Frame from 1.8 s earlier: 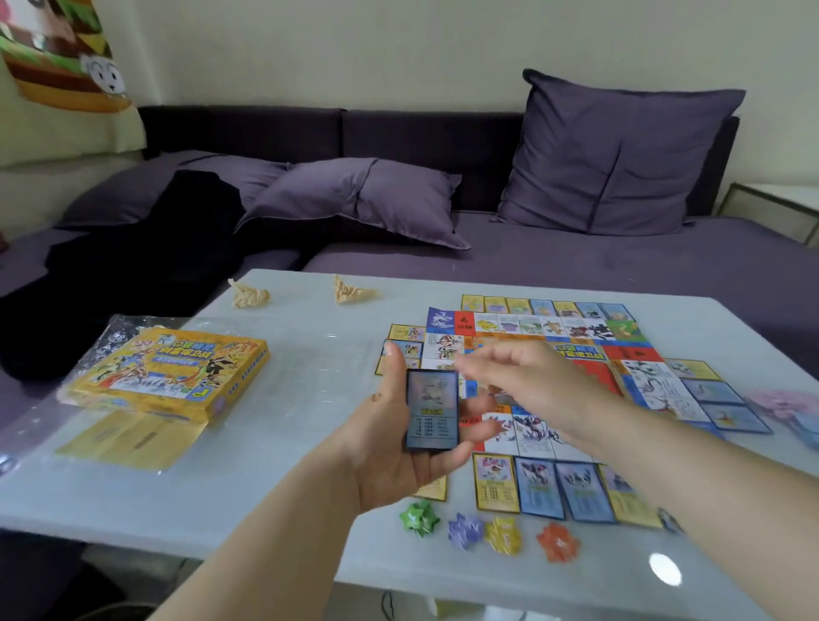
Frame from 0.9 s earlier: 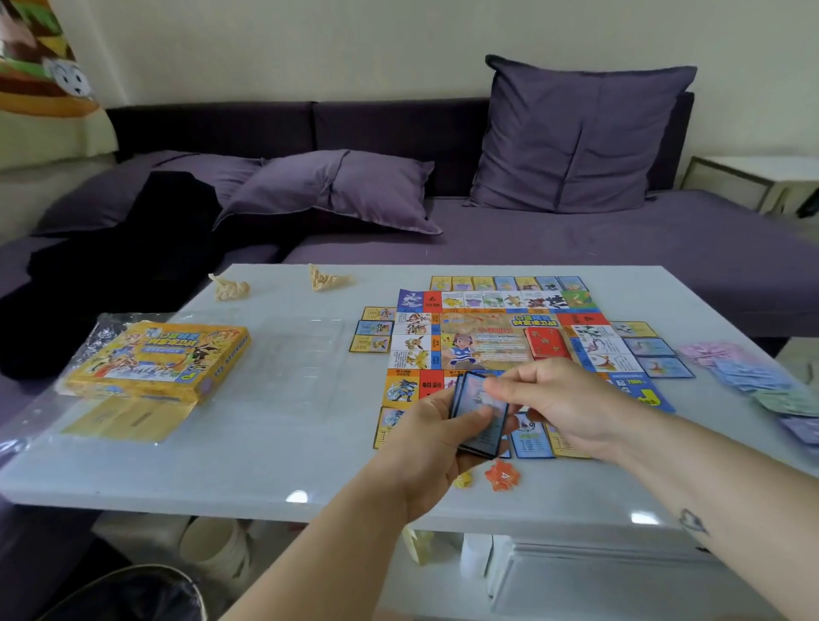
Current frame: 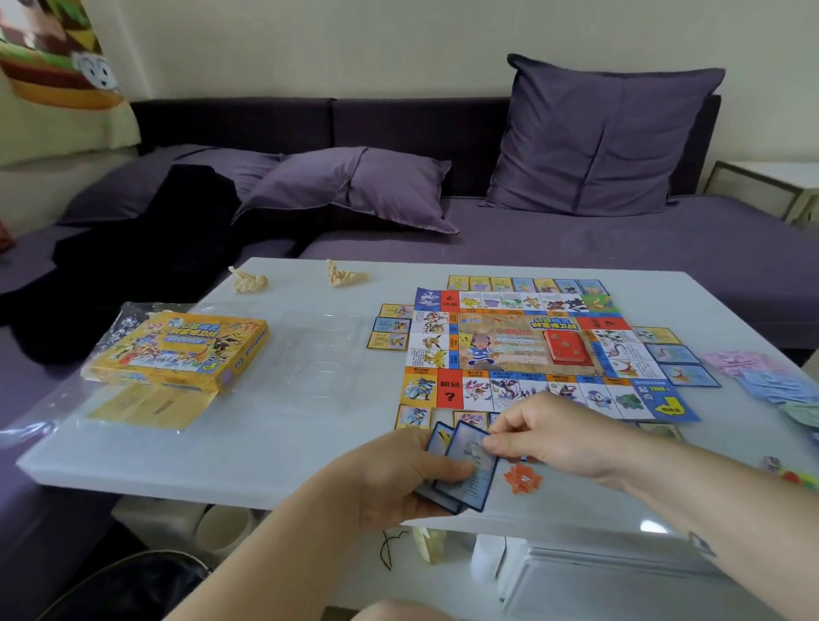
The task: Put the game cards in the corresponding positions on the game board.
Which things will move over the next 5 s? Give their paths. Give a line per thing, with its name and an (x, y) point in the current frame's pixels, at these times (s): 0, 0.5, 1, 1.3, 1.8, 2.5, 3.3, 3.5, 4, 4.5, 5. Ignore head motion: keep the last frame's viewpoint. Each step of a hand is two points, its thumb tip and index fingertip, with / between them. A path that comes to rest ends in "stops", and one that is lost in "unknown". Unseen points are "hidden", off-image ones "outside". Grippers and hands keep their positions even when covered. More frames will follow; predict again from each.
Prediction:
blue game card with pale creature: (467, 466) (452, 374) (439, 307) (429, 270) (431, 276) stops
blue game card with yellow bird: (440, 461) (422, 360) (405, 292) (388, 246) (409, 277) (408, 279) (402, 300) (398, 330) (396, 357) (385, 363) (386, 362)
left hand: (475, 469)/(487, 464) (449, 369)/(443, 357) (428, 291)/(422, 295) (401, 253)/(400, 253) (398, 276)/(412, 276) (396, 281)/(410, 277) (389, 291)/(384, 281) (381, 313)/(375, 301) (357, 327)/(372, 320) (364, 372)/(383, 359) (378, 381)/(389, 364)
right hand: (475, 443)/(484, 458) (469, 374)/(468, 379) (439, 298)/(444, 292) (441, 268)/(431, 266) (435, 273)/(434, 270) (432, 276)/(421, 275) (401, 289)/(420, 301) (410, 315)/(406, 306) (418, 347)/(392, 343) (428, 341)/(399, 335) (441, 361)/(422, 364)

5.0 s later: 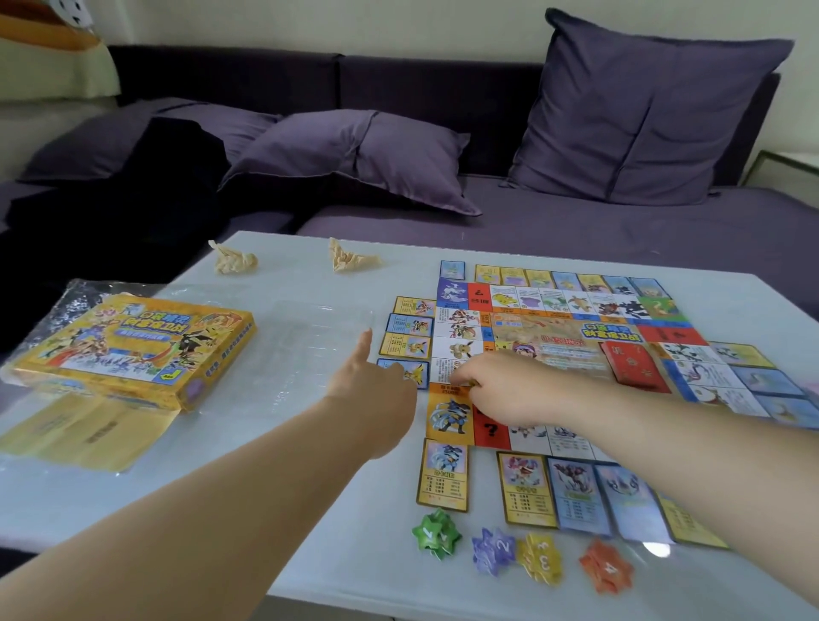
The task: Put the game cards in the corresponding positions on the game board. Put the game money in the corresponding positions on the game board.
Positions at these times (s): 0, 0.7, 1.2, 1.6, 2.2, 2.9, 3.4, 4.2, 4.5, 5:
left hand: (396, 403)/(409, 378) (397, 379)/(420, 350) (691, 505)/(722, 466) outside outside outside (818, 383)/outside outside outside (804, 374)/outside
right hand: (481, 382)/(452, 380) (492, 375)/(458, 361) (782, 574)/(725, 556) outside outside outside outside outside outside outside

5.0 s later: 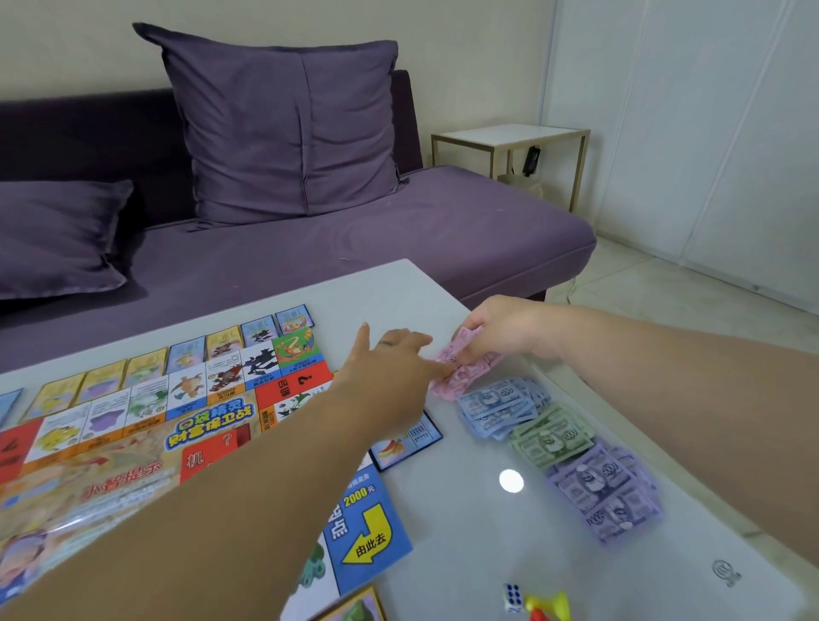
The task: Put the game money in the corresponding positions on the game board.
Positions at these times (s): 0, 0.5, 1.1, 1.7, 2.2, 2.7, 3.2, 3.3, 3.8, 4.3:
stack of pink play money: (463, 364) (460, 351) (444, 315) hidden hidden hidden hidden hidden hidden hidden
left hand: (409, 377)/(459, 351) (432, 345)/(443, 347) (437, 320)/(425, 335) unknown
right hand: (454, 363)/(452, 347) (461, 352)/(452, 341) (458, 308)/(438, 277) unknown

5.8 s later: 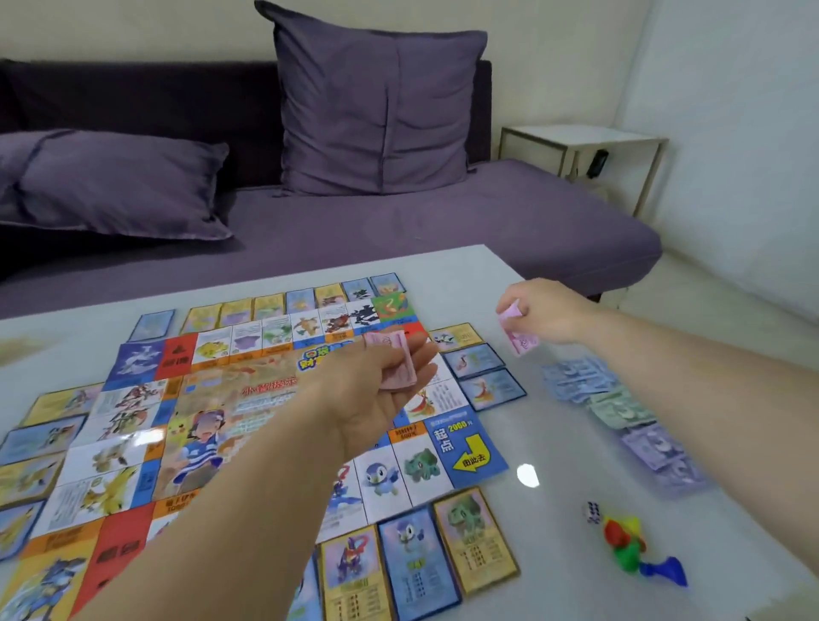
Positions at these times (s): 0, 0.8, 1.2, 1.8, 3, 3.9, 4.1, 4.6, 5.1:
stack of pink play money: (392, 360) (267, 308) (145, 295) (127, 321) hidden hidden outside outside outside
pink play banknote: hidden (287, 300) (270, 270) (281, 284) stops
left hand: (403, 349)/(420, 341) (298, 311)/(296, 305) (168, 291)/(167, 279) (121, 311)/(140, 298) outside outside outside outside unknown
right hand: (506, 319)/(498, 310) (299, 303)/(296, 291) (282, 258)/(280, 258) (269, 265)/(258, 264) outside outside outside unknown

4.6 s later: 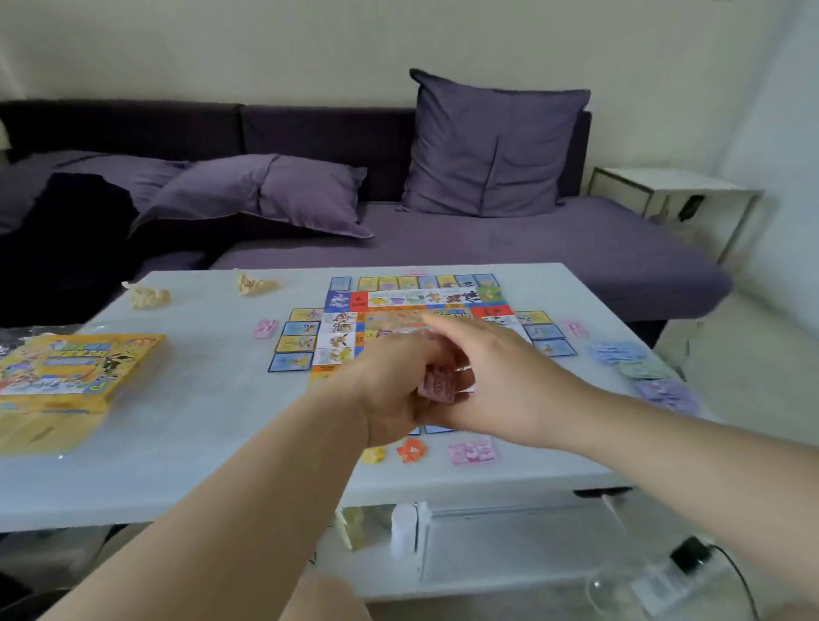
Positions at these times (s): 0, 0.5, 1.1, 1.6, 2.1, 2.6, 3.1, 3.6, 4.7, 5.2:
stack of pink play money: (439, 379) (575, 373) (707, 439) stops
stack of purple play money: (668, 394) (668, 394) (668, 394) (668, 394) (668, 394) (680, 399) (678, 395) (677, 395) (706, 390) (705, 398)
left hand: (455, 351)/(479, 350) (586, 401)/(603, 399) (645, 439)/(657, 430) (682, 455)/(699, 438) (704, 426)/(715, 422) (657, 398)/(663, 394) (661, 404)/(668, 398) (661, 404)/(672, 395) (650, 396)/(668, 382) (661, 396)/(713, 393)
right hand: (411, 405)/(416, 329) (567, 400)/(546, 333) (726, 437)/(725, 423) (716, 437)/(714, 422) (725, 389)/(719, 388) (663, 392)/(708, 395) (667, 397)/(699, 396) (663, 397)/(693, 395) (712, 385)/(723, 394) (707, 399)/(720, 405)

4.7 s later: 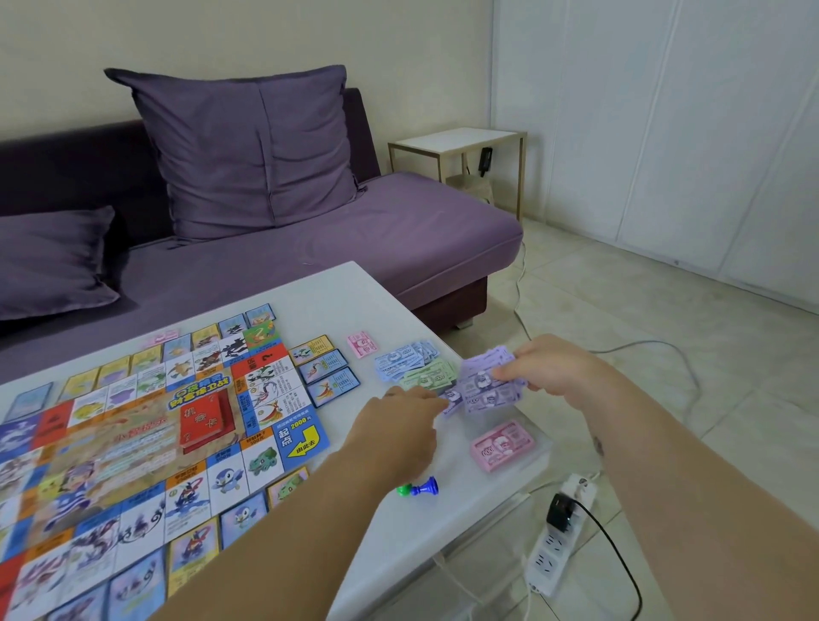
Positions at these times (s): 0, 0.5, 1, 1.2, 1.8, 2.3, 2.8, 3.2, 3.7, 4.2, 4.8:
stack of purple play money: (488, 380) (493, 386) (490, 380) (493, 362) (307, 496) (313, 524) (330, 527) (330, 541) (257, 614) outside outside
left hand: (432, 417)/(451, 385) (442, 413)/(494, 382) (432, 423)/(478, 390) (442, 401)/(467, 368) (261, 533)/(268, 474) (245, 582)/(268, 497) (275, 588)/(277, 482) (287, 596)/(280, 493) outside/(274, 599) outside outside
right hand: (491, 371)/(505, 377) (497, 384)/(508, 388) (494, 380)/(498, 379) (500, 359)/(511, 364) (304, 506)/(314, 504) (293, 551)/(280, 492) (327, 547)/(308, 492) (320, 553)/(308, 515) (241, 620)/outside outside outside

